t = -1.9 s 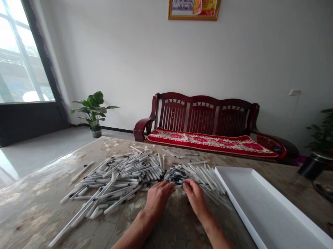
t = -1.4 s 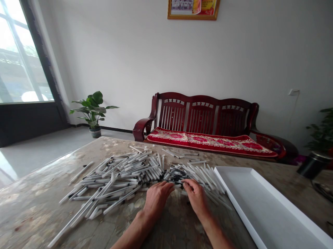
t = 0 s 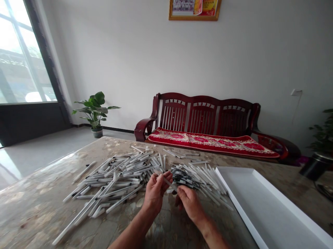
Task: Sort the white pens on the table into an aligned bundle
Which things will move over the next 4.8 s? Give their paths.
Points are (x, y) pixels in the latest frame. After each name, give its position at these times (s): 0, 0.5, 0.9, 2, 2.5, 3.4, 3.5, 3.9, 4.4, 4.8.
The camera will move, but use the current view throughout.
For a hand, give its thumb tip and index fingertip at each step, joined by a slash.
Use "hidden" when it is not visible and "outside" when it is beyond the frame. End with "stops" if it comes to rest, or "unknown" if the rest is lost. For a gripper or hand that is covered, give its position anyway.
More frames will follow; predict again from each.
white pen barrel: (164, 179) (163, 178) (159, 174) hidden hidden hidden hidden hidden hidden hidden
heap of white tubes and black pen parts: (194, 178) (194, 178) (194, 178) (192, 176) (193, 176) (194, 177) (193, 178) (196, 186) (197, 190) (200, 193)
left hand: (164, 174)/(161, 178) (162, 173)/(159, 178) (161, 176)/(160, 173) (177, 203)/(182, 184) (184, 204)/(181, 173) (184, 193)/(184, 166) (185, 194)/(185, 169) (191, 205)/(190, 180) (194, 211)/(190, 185) (200, 217)/(197, 191)
right hand: (177, 186)/(173, 197) (183, 184)/(180, 181) (191, 182)/(189, 181) (200, 181)/(203, 172) (200, 181)/(200, 172) (201, 177)/(204, 169) (199, 176)/(201, 169) (196, 180)/(193, 169) (189, 178)/(180, 169) (181, 176)/(170, 168)

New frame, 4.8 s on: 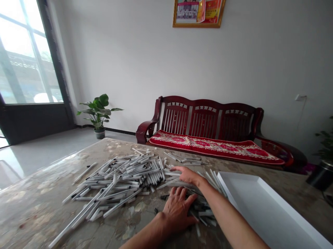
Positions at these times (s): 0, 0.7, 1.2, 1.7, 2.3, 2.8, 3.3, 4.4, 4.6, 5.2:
heap of white tubes and black pen parts: (200, 199) (205, 197) (201, 196) (202, 193) stops
left hand: (200, 226)/(197, 197) (202, 222)/(200, 192) (197, 224)/(189, 193) (200, 204)/(193, 183) (161, 187)/(164, 183) (160, 184)/(160, 184) (167, 189)/(167, 189) (150, 185)/(155, 180) (152, 185)/(158, 181) (155, 180)/(157, 180)
right hand: (181, 180)/(170, 172) (196, 178)/(195, 170) (187, 177)/(182, 167) (208, 195)/(209, 185) (192, 195)/(188, 186) (211, 198)/(212, 189) (188, 188)/(187, 180) (165, 229)/(160, 215) (175, 211)/(170, 202) (180, 207)/(173, 200)

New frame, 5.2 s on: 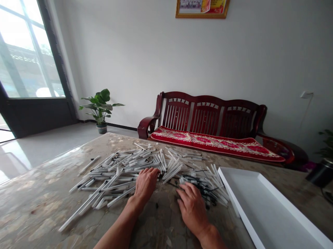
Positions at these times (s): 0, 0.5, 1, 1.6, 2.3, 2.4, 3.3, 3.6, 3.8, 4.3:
white pen barrel: hidden hidden hidden (182, 182) (174, 180) stops
left hand: (157, 173)/(159, 174) (138, 184)/(138, 179) (136, 186)/(138, 187) (180, 189)/(184, 188) (175, 178)/(174, 179) (175, 178)/(173, 179) stops
right hand: (180, 199)/(173, 192) (171, 203)/(169, 191) (185, 196)/(180, 195) (194, 183)/(193, 192) (192, 182)/(190, 189) (192, 183)/(190, 188) (191, 180)/(189, 186) (193, 180)/(190, 185) (192, 181)/(190, 181) (192, 180)/(189, 184)

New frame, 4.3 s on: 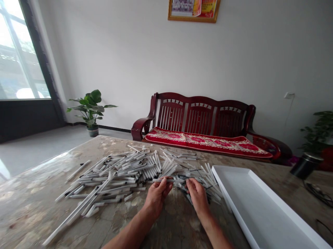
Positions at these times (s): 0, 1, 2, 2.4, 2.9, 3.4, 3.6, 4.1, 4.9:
white pen barrel: (168, 181) (167, 182) (161, 176) (167, 181) (168, 183) (165, 173) hidden hidden hidden
left hand: (168, 180)/(167, 179) (164, 180)/(165, 180) (157, 175)/(157, 176) (167, 177)/(168, 178) (158, 176)/(162, 179) (165, 177)/(164, 174) (174, 188)/(173, 175) (148, 180)/(153, 175) (157, 177)/(159, 176)

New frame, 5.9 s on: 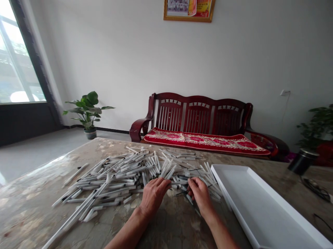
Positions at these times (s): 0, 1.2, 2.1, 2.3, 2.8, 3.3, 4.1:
white pen barrel: (176, 183) (178, 183) (177, 183) (178, 183) (177, 182) (178, 183) (168, 177)
left hand: (169, 185)/(169, 185) (168, 186)/(171, 185) (168, 186)/(171, 186) (168, 187)/(171, 186) (167, 186)/(170, 186) (167, 187)/(171, 186) (160, 181)/(165, 177)
right hand: (187, 179)/(189, 185) (191, 178)/(188, 179) (190, 178)/(188, 179) (189, 179)/(188, 183) (191, 179)/(189, 179) (190, 181)/(188, 181) (211, 176)/(209, 176)

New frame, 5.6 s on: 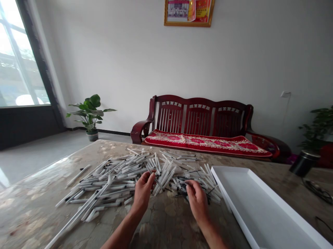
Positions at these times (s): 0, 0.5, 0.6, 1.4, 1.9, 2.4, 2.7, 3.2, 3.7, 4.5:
white pen barrel: (151, 170) (166, 181) (166, 182) (168, 184) (168, 184) (168, 184) (168, 183) (162, 182) (165, 184) (157, 172)
left hand: (156, 174)/(155, 173) (168, 181)/(166, 181) (168, 181)/(167, 181) (169, 182)/(167, 183) (170, 182)/(167, 184) (169, 182)/(166, 184) (169, 181)/(166, 185) (164, 178)/(163, 184) (167, 179)/(165, 184) (159, 175)/(157, 168)
right hand: (188, 186)/(185, 184) (184, 186)/(183, 198) (184, 186)/(183, 197) (184, 186)/(182, 194) (184, 187)/(182, 189) (184, 186)/(182, 185) (184, 186)/(182, 188) (189, 183)/(185, 181) (187, 184)/(185, 185) (199, 183)/(198, 179)

